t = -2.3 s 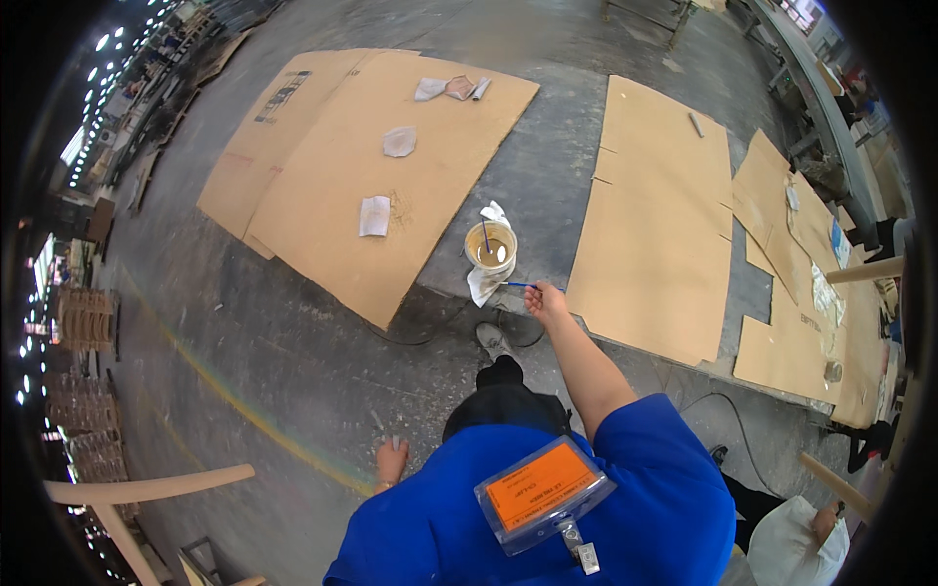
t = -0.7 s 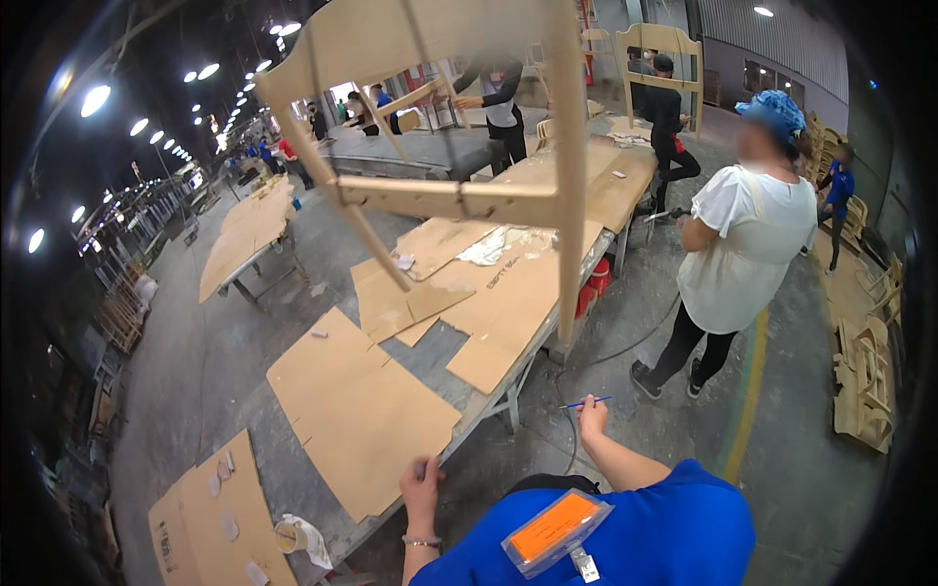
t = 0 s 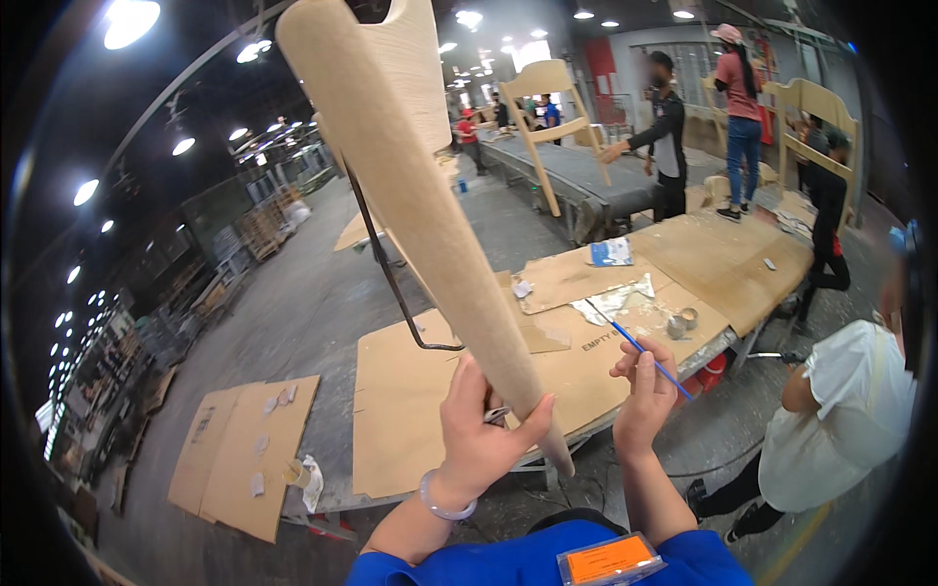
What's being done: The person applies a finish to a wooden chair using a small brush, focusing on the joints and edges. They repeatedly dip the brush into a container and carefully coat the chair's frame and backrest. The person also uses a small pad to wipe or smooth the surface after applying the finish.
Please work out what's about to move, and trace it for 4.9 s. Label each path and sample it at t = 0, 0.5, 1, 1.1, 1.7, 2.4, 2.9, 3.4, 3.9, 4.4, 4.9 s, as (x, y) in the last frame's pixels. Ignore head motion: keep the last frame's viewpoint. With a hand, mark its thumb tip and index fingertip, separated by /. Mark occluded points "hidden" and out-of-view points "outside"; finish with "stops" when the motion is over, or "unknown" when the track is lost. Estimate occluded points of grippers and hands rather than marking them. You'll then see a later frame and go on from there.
small blue paintbrush: (642, 350) (482, 190) (267, 121) (271, 120) (264, 139) (249, 150) (238, 156) (233, 159) (227, 163) (221, 169) (222, 170)
wooden chair back frame: (418, 198) (284, 206) (289, 212) (291, 210) (307, 198) (293, 207) (282, 213) (280, 214) (274, 219) (269, 223) (263, 232)
small folded sanding pad: (495, 415) (313, 459) (288, 439) (289, 431) (323, 404) (322, 420) (322, 431) (320, 432) (317, 433) (316, 436) (315, 441)
left hand: (541, 402)/(509, 354) (348, 428)/(325, 409) (313, 412)/(298, 400) (313, 404)/(299, 395) (346, 375)/(332, 368) (348, 389)/(330, 381) (343, 398)/(323, 389) (341, 399)/(320, 390) (337, 400)/(316, 391) (337, 404)/(316, 394) (336, 407)/(315, 400)
right hand: (649, 354)/(640, 341) (535, 189)/(500, 167) (296, 111)/(273, 103) (298, 110)/(274, 105) (267, 145)/(258, 134) (253, 155)/(247, 148) (241, 162)/(234, 156) (240, 162)/(232, 155) (235, 165)/(228, 157) (230, 172)/(221, 164) (226, 175)/(217, 167)

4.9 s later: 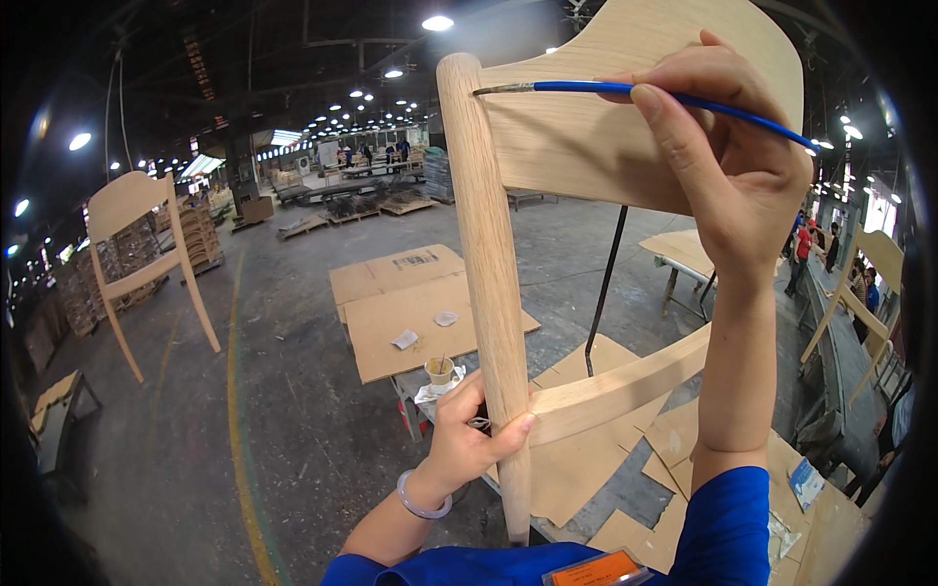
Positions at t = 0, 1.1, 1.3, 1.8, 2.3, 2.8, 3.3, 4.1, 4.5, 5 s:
small blue paintbrush: (648, 92) (628, 89) (624, 88) (610, 86) (595, 89) (579, 90) (567, 89) (560, 89) (554, 88) (545, 90)
wooden chair back frame: (616, 190) (594, 188) (590, 187) (579, 185) (570, 184) (561, 184) (556, 183) (546, 182) (542, 182) (534, 183)
small folded sanding pad: (479, 422) (465, 423) (463, 424) (456, 423) (449, 418) (446, 413) (444, 409) (436, 412) (433, 413) (429, 412)
left hand: (531, 421)/(521, 392) (517, 423)/(507, 393) (514, 421)/(503, 393) (505, 420)/(496, 390) (500, 415)/(489, 386) (494, 409)/(485, 380) (492, 405)/(482, 376) (485, 407)/(474, 379) (481, 407)/(471, 380) (475, 406)/(465, 378)
right hand: (649, 104)/(644, 83) (627, 99)/(624, 86) (620, 100)/(618, 87) (610, 97)/(605, 84) (592, 97)/(591, 87) (575, 99)/(574, 88) (568, 98)/(565, 85) (565, 98)/(563, 88) (558, 96)/(554, 85) (545, 99)/(541, 86)

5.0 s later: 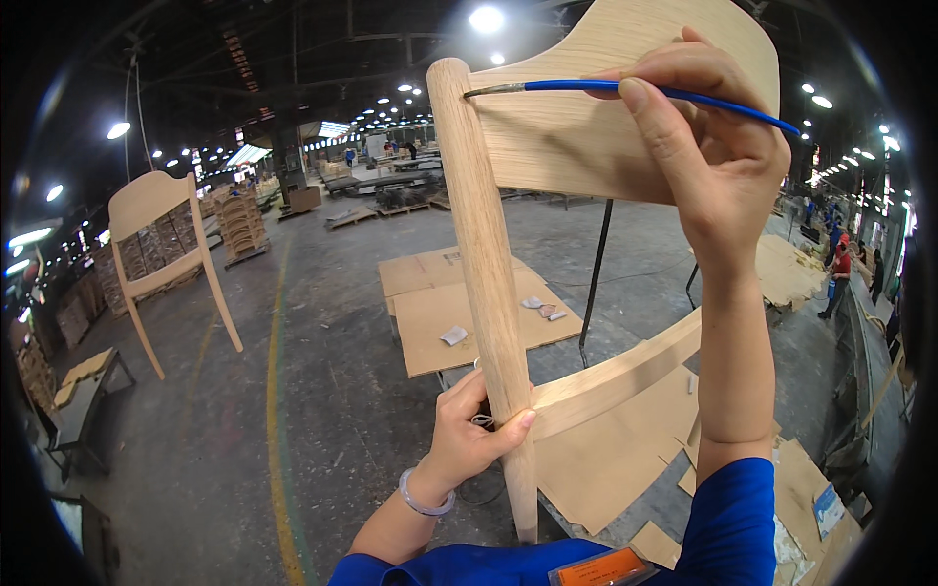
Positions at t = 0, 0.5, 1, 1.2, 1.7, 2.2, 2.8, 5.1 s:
small blue paintbrush: (632, 86) (627, 90) (625, 89) (624, 87) (611, 88) (602, 91) (585, 89) hidden
wooden chair back frame: (604, 185) (598, 184) (594, 183) (592, 183) (587, 182) (580, 182) (572, 180) hidden
small folded sanding pad: (482, 420) (479, 420) (474, 422) (472, 422) (470, 417) (468, 413) (462, 407) hidden
left hand: (531, 417)/(523, 386) (529, 416)/(519, 385) (526, 418)/(515, 388) (523, 417)/(512, 388) (519, 415)/(509, 384) (515, 409)/(506, 380) (509, 404)/(500, 374) unknown
right hand: (632, 96)/(626, 81) (631, 97)/(626, 86) (626, 95)/(622, 83) (621, 93)/(617, 81) (611, 96)/(606, 85) (601, 96)/(598, 89) (582, 96)/(579, 86) unknown

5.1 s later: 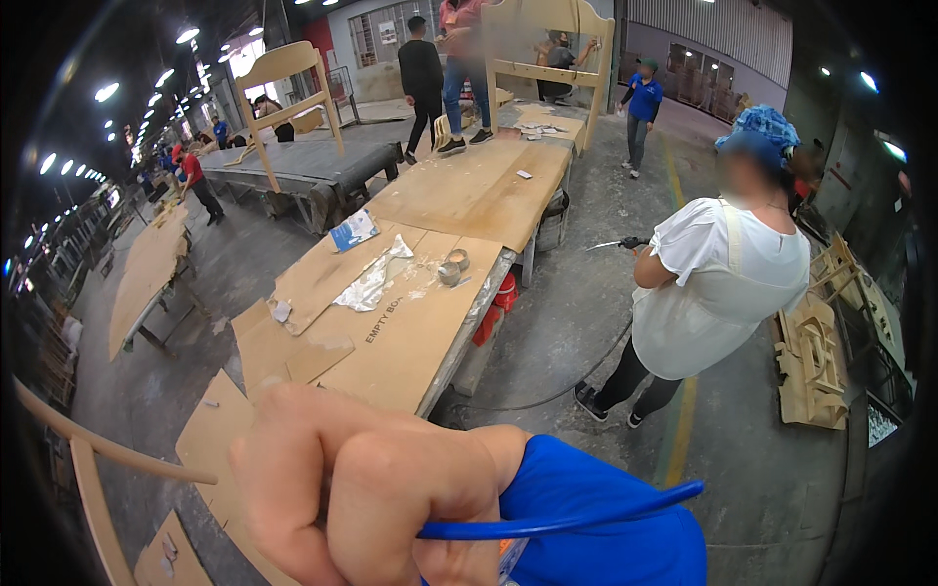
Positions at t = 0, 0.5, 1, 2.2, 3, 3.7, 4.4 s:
small blue paintbrush: (491, 529) (380, 472) (345, 392) (456, 377) (360, 406) (243, 434) (87, 388)
wooden chair back frame: hidden hidden hidden (90, 431) (97, 471) hidden hidden
right hand: outside/(343, 584) outside/(308, 532) (321, 420)/(316, 438) (438, 382)/(440, 380) (398, 442)/(401, 438) (236, 441)/(225, 427) (88, 386)/(78, 374)

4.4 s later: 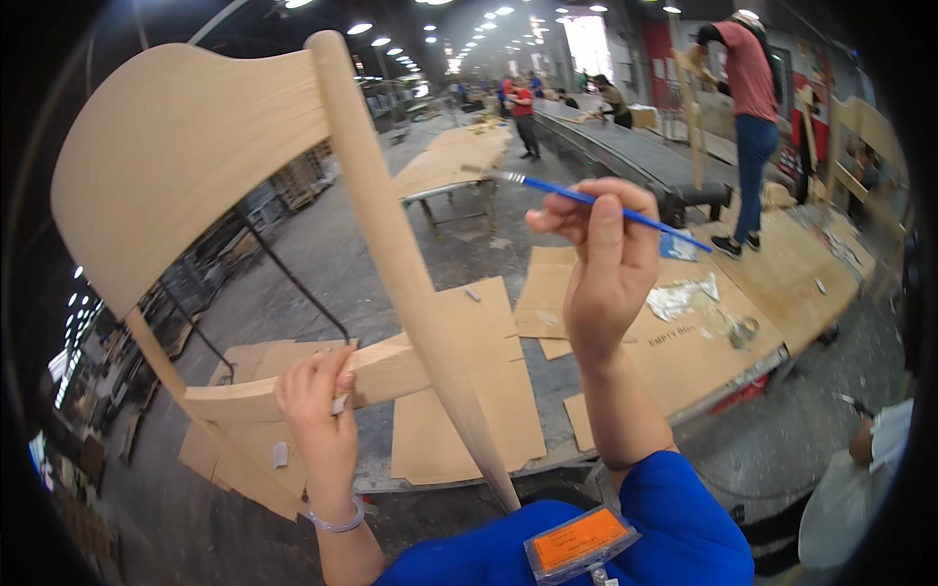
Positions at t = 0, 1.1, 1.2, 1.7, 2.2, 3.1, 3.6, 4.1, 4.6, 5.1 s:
small blue paintbrush: (589, 201) (425, 51) (428, 51) (397, 47) (388, 41) (377, 43) (373, 43) (369, 46) (362, 53) (393, 85)
wooden chair back frame: (242, 198) (224, 243) (224, 243) (211, 245) (210, 244) (207, 243) (206, 244) (204, 245) stops
small folded sanding pad: (339, 404) (346, 406) (346, 405) (334, 411) (332, 412) (332, 410) (331, 409) (331, 409) (327, 407) (319, 405)
left hand: (349, 372)/(347, 353) (346, 372)/(341, 360) (345, 372)/(340, 360) (331, 376)/(327, 363) (328, 376)/(324, 364) (326, 375)/(323, 363) (324, 377)/(322, 362) (323, 377)/(319, 363) (320, 374)/(316, 361) (313, 379)/(308, 360)
right hand: (602, 202)/(581, 183) (419, 41)/(398, 40) (417, 42)/(398, 41) (373, 47)/(365, 52) (360, 49)/(353, 50) (351, 39)/(350, 50) (349, 41)/(347, 54) (344, 46)/(343, 57) (336, 59)/(332, 61) (396, 82)/(378, 81)

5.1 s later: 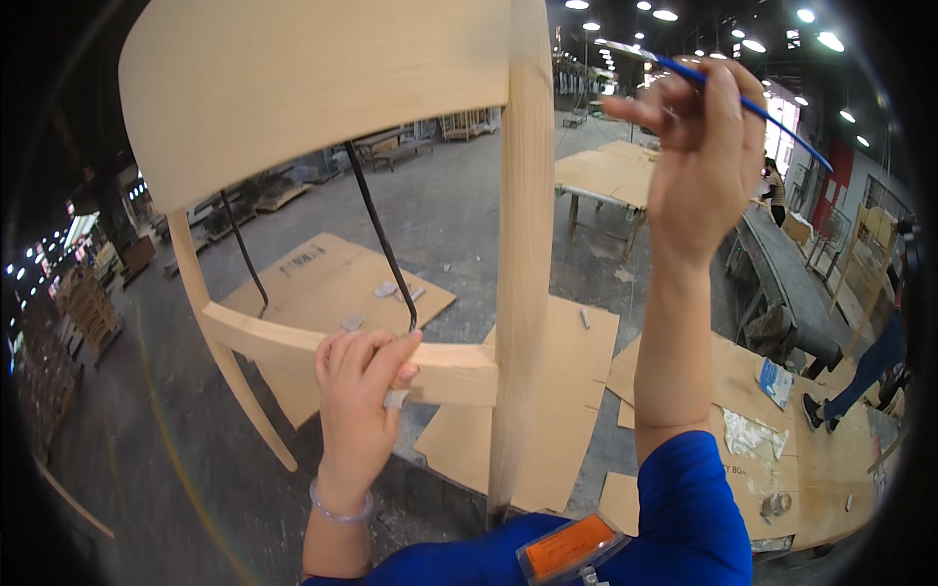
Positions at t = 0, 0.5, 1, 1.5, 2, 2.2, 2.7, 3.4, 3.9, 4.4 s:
small blue paintbrush: (718, 88) (526, 393) hidden hidden hidden hidden (556, 337) (530, 100) (551, 123) (422, 355)
wooden chair back frame: (337, 139) (297, 254) (252, 315) (266, 303) (280, 299) (307, 253) (317, 191) (275, 157) (261, 154) (248, 254)
small folded sanding pad: (396, 398) (302, 365) (289, 370) (301, 353) (302, 353) (279, 350) (288, 356) (317, 348) (295, 349) (254, 364)
left hand: (405, 366)/(410, 339) (319, 340)/(326, 319) (298, 342)/(299, 320) (312, 324)/(310, 305) (313, 325)/(308, 308) (296, 322)/(295, 308) (295, 332)/(302, 310) (321, 330)/(330, 307) (307, 326)/(310, 306) (271, 337)/(268, 328)
right hand: (726, 87)/(699, 67) (530, 381)/(519, 388) (406, 373)/(401, 384) (389, 375)/(384, 386) (391, 379)/(384, 389) (421, 380)/(410, 389) (576, 347)/(559, 342) (523, 87)/(512, 78) (523, 114)/(511, 111) (418, 346)/(408, 352)

